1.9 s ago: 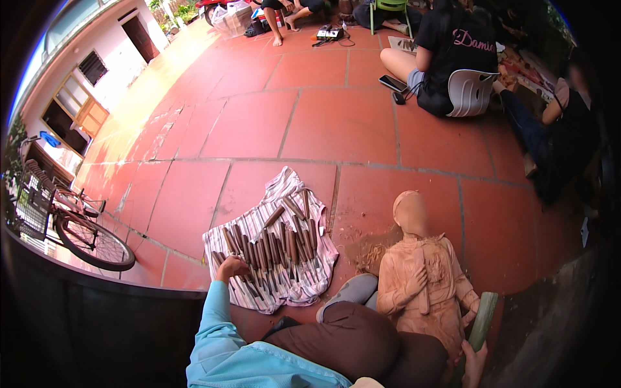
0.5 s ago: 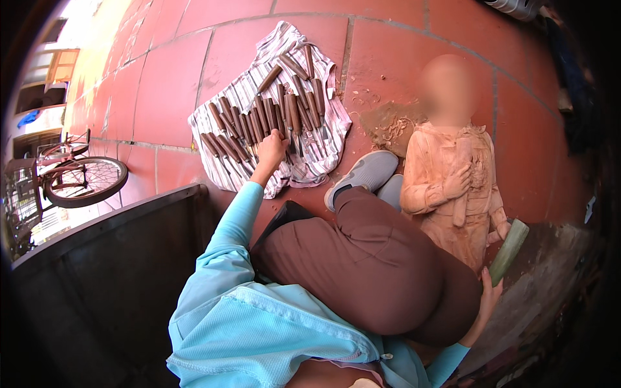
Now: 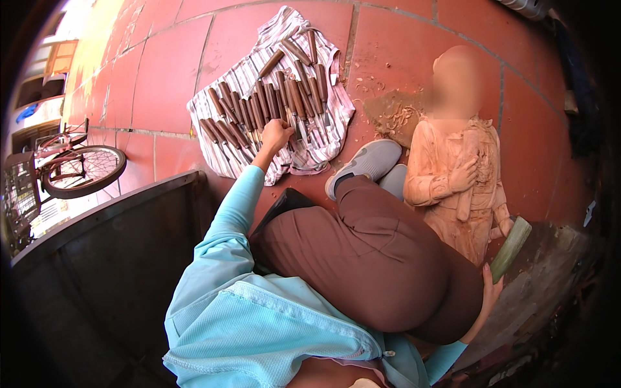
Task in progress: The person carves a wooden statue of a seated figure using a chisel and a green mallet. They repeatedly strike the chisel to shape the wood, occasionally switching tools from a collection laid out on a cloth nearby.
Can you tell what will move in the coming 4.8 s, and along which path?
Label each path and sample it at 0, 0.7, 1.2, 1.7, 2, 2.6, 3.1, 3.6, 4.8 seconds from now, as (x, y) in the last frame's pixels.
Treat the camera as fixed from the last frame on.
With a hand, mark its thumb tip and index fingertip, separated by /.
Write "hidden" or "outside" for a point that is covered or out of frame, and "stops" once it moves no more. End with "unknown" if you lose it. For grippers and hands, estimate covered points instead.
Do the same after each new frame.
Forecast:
green mallet: (506, 255) (507, 256) (498, 264) (493, 269) (493, 268) (493, 267) (568, 191) (566, 192) (576, 179)
narrow wooden-handled chisel: (316, 101) (318, 100) (312, 88) (459, 79) (460, 98) (465, 105) (462, 147) hidden (507, 134)
left hand: (292, 129)/(287, 130) (332, 132)/(322, 130) (329, 119)/(325, 119) (486, 143)/(491, 101) (485, 149)/(485, 127) (486, 153)/(487, 136) (478, 167)/(488, 159) (477, 165)/(484, 155) (525, 159)/(530, 125)
right hand: (489, 262)/(494, 259) (490, 262)/(494, 260) (486, 265)/(487, 265) (483, 267)/(485, 267) (481, 268)/(484, 266) (482, 267)/(485, 265) (570, 223)/(589, 188) (574, 229)/(597, 184) (579, 214)/(594, 177)

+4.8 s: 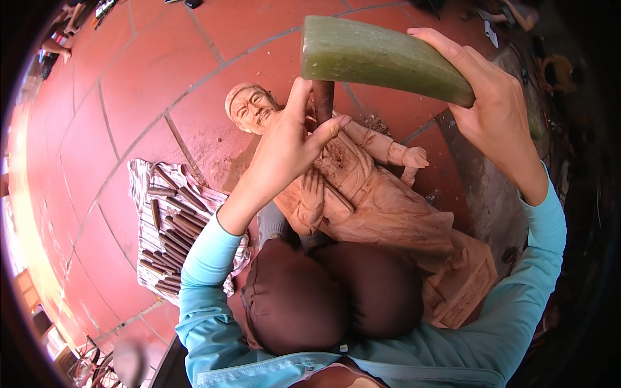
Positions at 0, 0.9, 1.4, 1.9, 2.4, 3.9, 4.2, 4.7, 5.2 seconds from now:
green mallet: (408, 66) (366, 103) (469, 115) (507, 217) (512, 215) (523, 181) (511, 140) (505, 112) (513, 137)
narrow wooden-handled chisel: (323, 105) (329, 117) (334, 125) (394, 184) (389, 178) (384, 170) (377, 157) (383, 137) (386, 171)
left hand: (340, 119)/(317, 85) (309, 169)/(317, 151) (351, 141)/(337, 114) (425, 205)/(438, 185) (427, 193)/(439, 175) (430, 191)/(432, 149) (421, 171)/(416, 126) (423, 141)/(411, 102) (434, 198)/(437, 145)
right hand: (452, 84)/(423, 35) (447, 106)/(392, 56) (445, 146)/(449, 112) (465, 196)/(497, 164) (455, 198)/(499, 161) (472, 173)/(508, 136) (478, 162)/(493, 129) (474, 141)/(484, 126) (463, 148)/(486, 114)

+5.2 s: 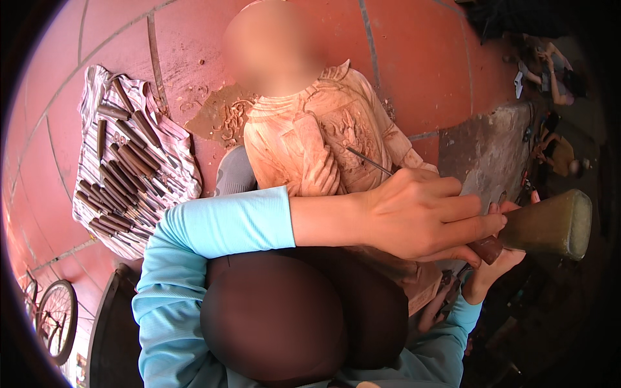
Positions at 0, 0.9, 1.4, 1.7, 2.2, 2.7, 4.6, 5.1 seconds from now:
green mallet: (539, 228) (494, 293) (459, 313) (456, 324) (472, 330) (453, 316) (483, 328) (428, 319)
narrow wooden-handled chisel: (427, 204) (410, 220) (383, 244) (360, 242) (379, 246) (368, 244) (390, 239) (334, 249)
left hand: (463, 257)/(500, 217) (434, 293)/(472, 247) (387, 311)/(419, 278) (388, 311)/(376, 273) (410, 297)/(406, 278) (396, 278)/(394, 273) (426, 280)/(444, 266) (369, 284)/(330, 251)
right hand: (492, 205)/(526, 190) (493, 232)/(535, 242) (496, 243)/(514, 282) (493, 244)/(506, 290) (492, 248)/(520, 296) (491, 241)/(504, 282) (496, 245)/(534, 281) (487, 247)/(472, 298)

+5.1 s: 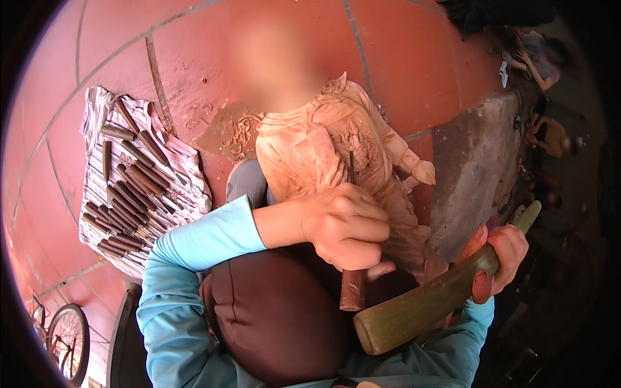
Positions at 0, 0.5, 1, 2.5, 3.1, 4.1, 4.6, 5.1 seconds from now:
green mallet: (441, 294) (452, 294) (467, 306) (488, 158) (418, 178) (421, 173) stops
narrow wooden-handled chisel: (352, 242) (364, 240) (366, 238) (318, 44) (134, 186) hidden hidden hidden
left hand: (385, 270)/(349, 244) (400, 278)/(366, 255) (406, 254)/(369, 245) outside (134, 176)/(129, 168) (160, 211)/(159, 219) (159, 216)/(156, 215) (153, 211)/(153, 214)
right hand: (484, 226)/(476, 266) (481, 221)/(490, 255) (482, 226)/(499, 263) (463, 179)/(481, 154) (404, 204)/(407, 187) (407, 198)/(410, 174) stops

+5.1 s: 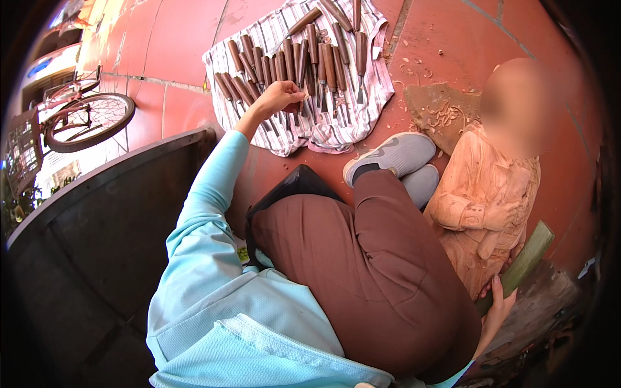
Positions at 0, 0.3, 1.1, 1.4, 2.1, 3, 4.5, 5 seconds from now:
green mallet: (519, 265) (519, 266) (517, 266) (513, 271) (508, 278) (521, 263) stops
dark wooden-handled chisel: (302, 73) (281, 51) (571, 77) (596, 226) hidden (564, 191) (343, 102) (285, 95)
left hand: (305, 94)/(301, 96) (302, 73)/(299, 73) unknown

